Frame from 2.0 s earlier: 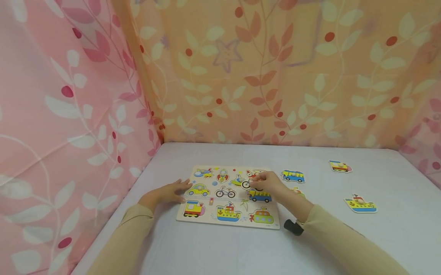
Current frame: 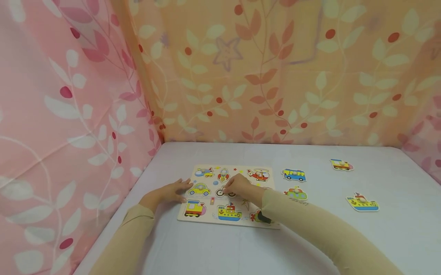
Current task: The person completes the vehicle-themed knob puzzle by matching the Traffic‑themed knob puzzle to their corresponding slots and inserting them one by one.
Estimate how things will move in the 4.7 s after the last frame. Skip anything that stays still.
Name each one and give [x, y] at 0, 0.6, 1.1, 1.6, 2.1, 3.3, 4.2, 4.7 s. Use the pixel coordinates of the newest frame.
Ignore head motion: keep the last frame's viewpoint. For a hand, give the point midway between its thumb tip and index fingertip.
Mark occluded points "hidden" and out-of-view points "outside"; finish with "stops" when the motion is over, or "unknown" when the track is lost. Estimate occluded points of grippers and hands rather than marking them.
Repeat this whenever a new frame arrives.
blue bus puzzle piece: [294, 175] [294, 175] [294, 175] [294, 175] [294, 175] [297, 174] [288, 180] [281, 183]
right hand: [223, 192] [235, 183] [259, 174] [282, 167] [292, 170] [298, 175] [288, 181] [281, 183]

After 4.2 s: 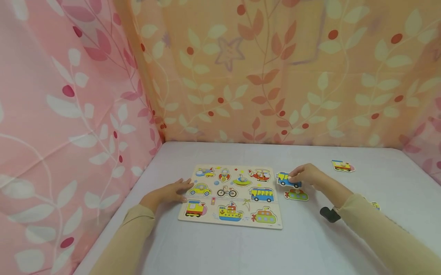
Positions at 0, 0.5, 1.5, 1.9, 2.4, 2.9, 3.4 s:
blue bus puzzle piece: [289, 180] [282, 184] [267, 190] [262, 195] stops
right hand: [289, 181] [282, 183] [266, 190] [260, 195] [261, 195] [270, 192] [297, 179]

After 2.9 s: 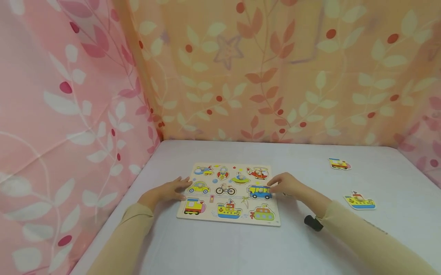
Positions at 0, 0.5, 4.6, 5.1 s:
right hand: [268, 190] [295, 177] unknown

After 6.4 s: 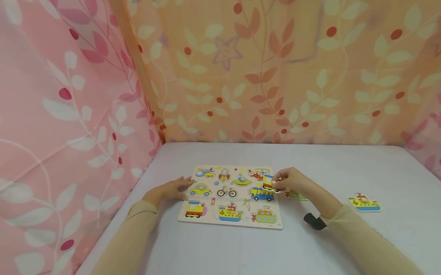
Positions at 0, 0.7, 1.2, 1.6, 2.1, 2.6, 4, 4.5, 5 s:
train puzzle piece: [272, 183] [245, 190] [226, 198] [214, 202] [202, 207] [196, 209] stops
right hand: [271, 186] [243, 193] [225, 200] [212, 204] [200, 209] [192, 212] [249, 185] [272, 182] [296, 183]

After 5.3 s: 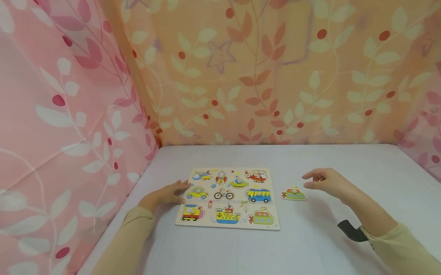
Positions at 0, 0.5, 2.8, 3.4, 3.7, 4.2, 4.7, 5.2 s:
ship puzzle piece: [359, 202] [359, 202] [351, 199] [335, 196] [326, 195] [311, 194] [296, 195] [279, 199]
right hand: [304, 183] [322, 184] [348, 197] [333, 195] [324, 194] [309, 194] [294, 195] [277, 199]

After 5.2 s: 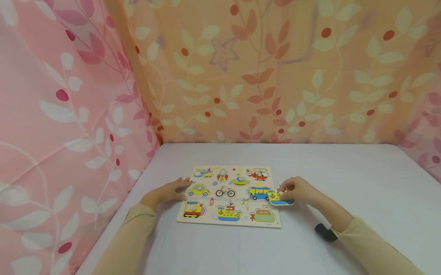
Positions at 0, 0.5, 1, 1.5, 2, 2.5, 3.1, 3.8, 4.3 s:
ship puzzle piece: [281, 197] [272, 199] [263, 203] [253, 207] [242, 210] [233, 213] [228, 213] stops
right hand: [278, 197] [270, 199] [260, 203] [251, 207] [240, 209] [230, 213] [226, 213] [260, 193] [290, 187]

